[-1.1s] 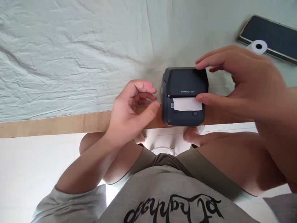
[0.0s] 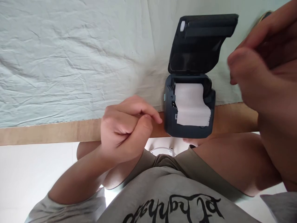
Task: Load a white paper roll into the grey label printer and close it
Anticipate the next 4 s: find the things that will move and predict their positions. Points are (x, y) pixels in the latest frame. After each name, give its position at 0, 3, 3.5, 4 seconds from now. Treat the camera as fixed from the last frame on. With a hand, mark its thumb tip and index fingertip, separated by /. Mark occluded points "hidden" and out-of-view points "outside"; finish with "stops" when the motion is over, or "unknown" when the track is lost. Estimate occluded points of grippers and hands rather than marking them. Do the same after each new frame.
white paper roll with narrow black core: hidden (257, 59) (230, 67) (200, 76)
left hand: (146, 115)/(133, 143) (171, 119)/(168, 85) (174, 122)/(171, 86) (179, 124)/(169, 88)
right hand: (220, 46)/(213, 60) (237, 70)/(233, 47) unknown

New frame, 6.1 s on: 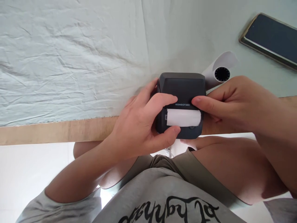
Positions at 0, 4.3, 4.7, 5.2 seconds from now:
white paper roll with wide black core: (215, 75) (215, 75) (214, 80) (218, 84)
left hand: (173, 126)/(175, 99) (166, 120)/(170, 85) stops

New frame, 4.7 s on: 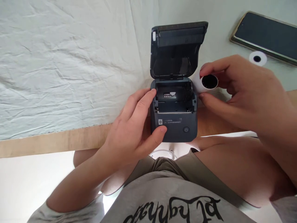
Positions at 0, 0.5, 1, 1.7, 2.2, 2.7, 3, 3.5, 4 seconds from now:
white paper roll with wide black core: (205, 82) (209, 86) (208, 85) (213, 84) (187, 83) (171, 90) (171, 97) (174, 105) (175, 105)
left hand: (161, 125)/(160, 91) (162, 125)/(160, 90) (161, 125)/(161, 90) (162, 125)/(162, 91) (165, 129)/(158, 83) (168, 135)/(157, 86) (162, 126)/(157, 96) (162, 112)/(159, 87) (164, 116)/(159, 88)
right hand: (200, 92)/(195, 79) (197, 95)/(194, 84) (197, 96)/(195, 79) (210, 91)/(202, 68) (186, 94)/(180, 72) (177, 88)/(181, 93) (180, 95)/(182, 101) (184, 109)/(186, 109) (222, 68)/(208, 44)

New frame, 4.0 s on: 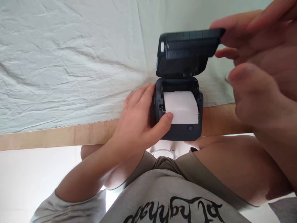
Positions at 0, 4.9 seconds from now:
white paper roll with wide black core: (180, 103) (183, 116)
right hand: (230, 65)/(216, 42) (186, 96)/(176, 80)

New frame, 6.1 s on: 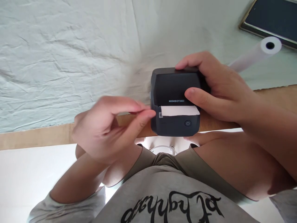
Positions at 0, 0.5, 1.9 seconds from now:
left hand: (147, 106)/(144, 109) (167, 130)/(159, 90) (172, 144)/(155, 87)
right hand: (182, 92)/(171, 73) (203, 86)/(181, 74) (204, 86)/(186, 67)

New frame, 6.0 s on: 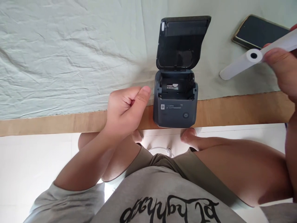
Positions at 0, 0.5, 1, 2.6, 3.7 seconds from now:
grey label printer: (175, 98) (175, 98) (176, 94) (170, 96) (176, 98)
white paper roll with narrow black core: (240, 64) (240, 64) (209, 69) (164, 72) (174, 85)
left hand: (166, 87)/(130, 114) (167, 100)/(136, 119) (157, 98)/(134, 117) (154, 122)/(163, 89) (163, 108)/(159, 70)

